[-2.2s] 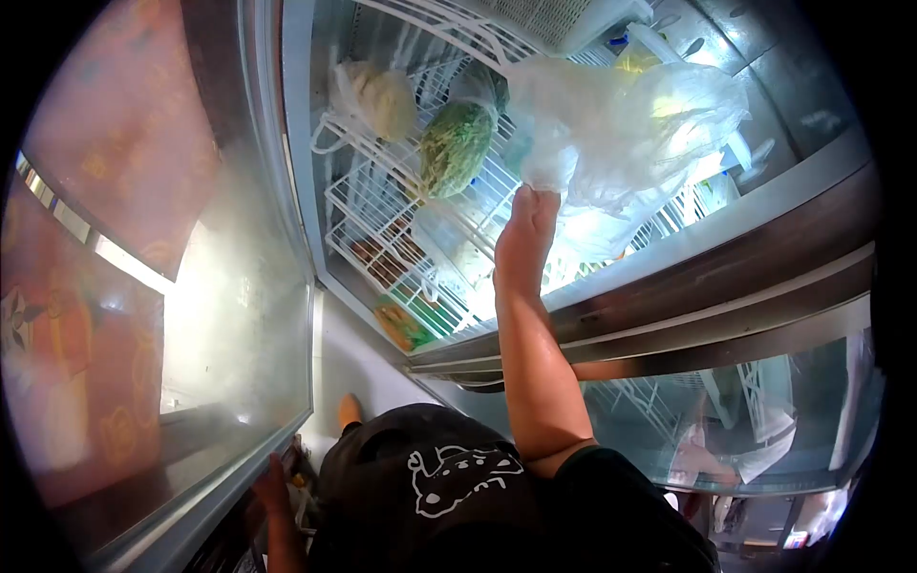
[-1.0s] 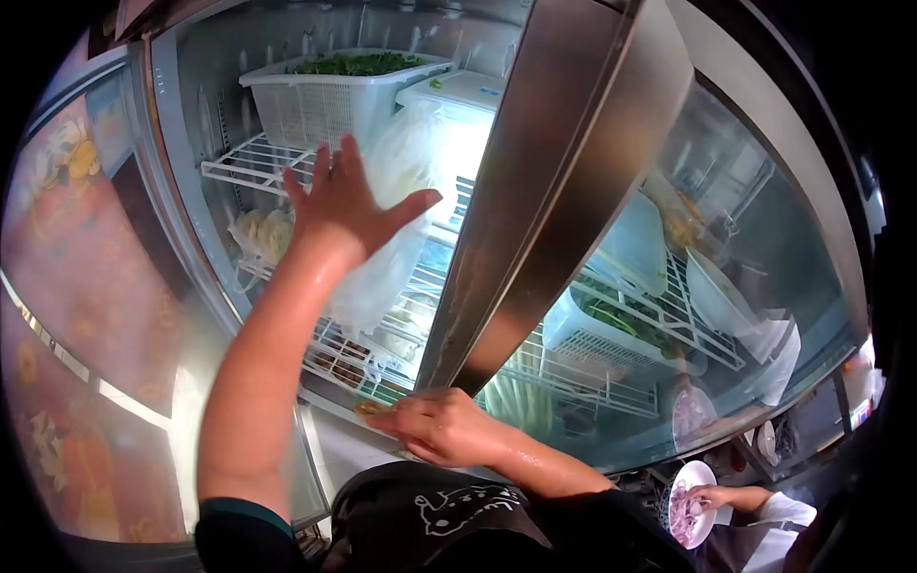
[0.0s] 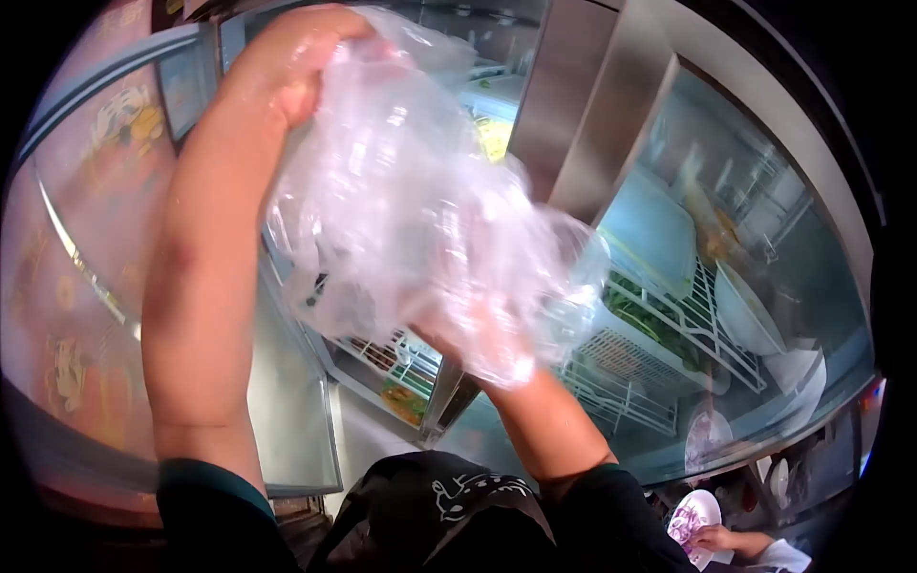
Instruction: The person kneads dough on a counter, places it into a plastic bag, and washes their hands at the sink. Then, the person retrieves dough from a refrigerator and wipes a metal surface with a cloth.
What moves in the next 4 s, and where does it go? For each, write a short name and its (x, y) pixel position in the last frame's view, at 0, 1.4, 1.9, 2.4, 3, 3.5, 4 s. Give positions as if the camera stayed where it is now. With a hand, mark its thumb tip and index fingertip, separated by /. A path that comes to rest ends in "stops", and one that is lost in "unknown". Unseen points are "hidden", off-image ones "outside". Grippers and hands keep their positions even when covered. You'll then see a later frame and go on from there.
translucent plastic bag of dough: (423, 215) (638, 440) (600, 458) (534, 457) (297, 400) (189, 362) (149, 378)
steel-framed glass refrigerator door: (115, 286) (153, 289) (293, 174) (320, 199) (379, 174) stops
left hand: (353, 31)/(376, 31) (287, 465)/(230, 437) (448, 380)/(394, 333) (452, 373)/(413, 320) (263, 396)/(239, 348) (221, 317)/(209, 309) (120, 363)/(122, 364)
right hand: (413, 295)/(437, 227) (612, 433)/(579, 395) (581, 466)/(562, 447) (493, 468)/(485, 456) (274, 366)/(280, 349) (197, 356)/(195, 348) (93, 305)/(85, 299)

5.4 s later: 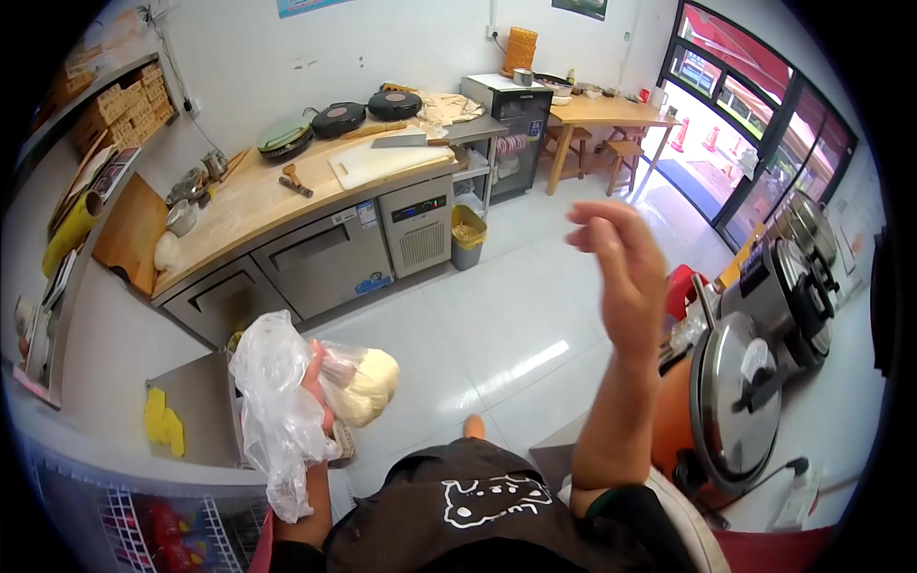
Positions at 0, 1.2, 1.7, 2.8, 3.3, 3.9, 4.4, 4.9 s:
translucent plastic bag of dough: (308, 398) (350, 139) (334, 104) (276, 156) (235, 183) (214, 222) (206, 214) (206, 214)
left hand: (300, 356)/(302, 347) (321, 158)/(327, 161) (311, 132)/(304, 127) (278, 146)/(274, 154) (222, 179)/(222, 177) (214, 236)/(206, 232) (233, 229)/(222, 231) (267, 307)/(261, 326)
right hand: (603, 222)/(585, 209) (343, 102)/(340, 106) (326, 78)/(318, 83) (281, 135)/(277, 136) (248, 157)/(242, 152) (355, 170)/(353, 173) (346, 182)/(345, 186) (321, 193)/(318, 199)

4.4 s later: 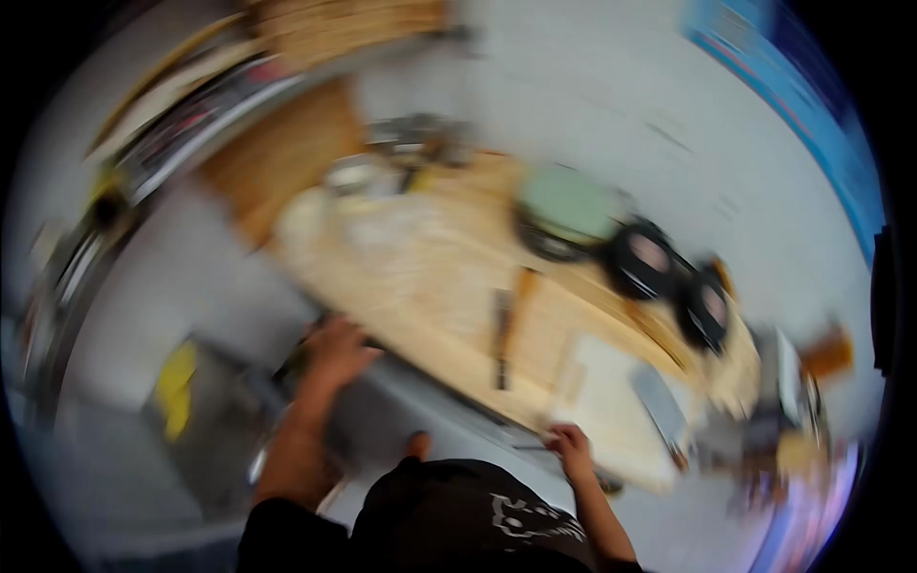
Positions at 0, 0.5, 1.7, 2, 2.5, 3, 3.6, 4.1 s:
small yellow cloth: (175, 413) (175, 413) (192, 383) (193, 380) (207, 420) (238, 396) (237, 421) (249, 379)
left hand: (374, 353)/(365, 331) (313, 501)/(300, 490) (186, 356)/(177, 355) (199, 387)/(190, 385) (199, 416)/(198, 411) (253, 403)/(247, 391) (246, 425)/(246, 419) (250, 387)/(245, 379)
right hand: (561, 435)/(556, 432) (513, 441)/(504, 438) (396, 501)/(398, 498) (390, 495)/(394, 494) (404, 496)/(407, 493) (404, 500)/(408, 497) (392, 506)/(397, 504) (395, 505)/(401, 501)

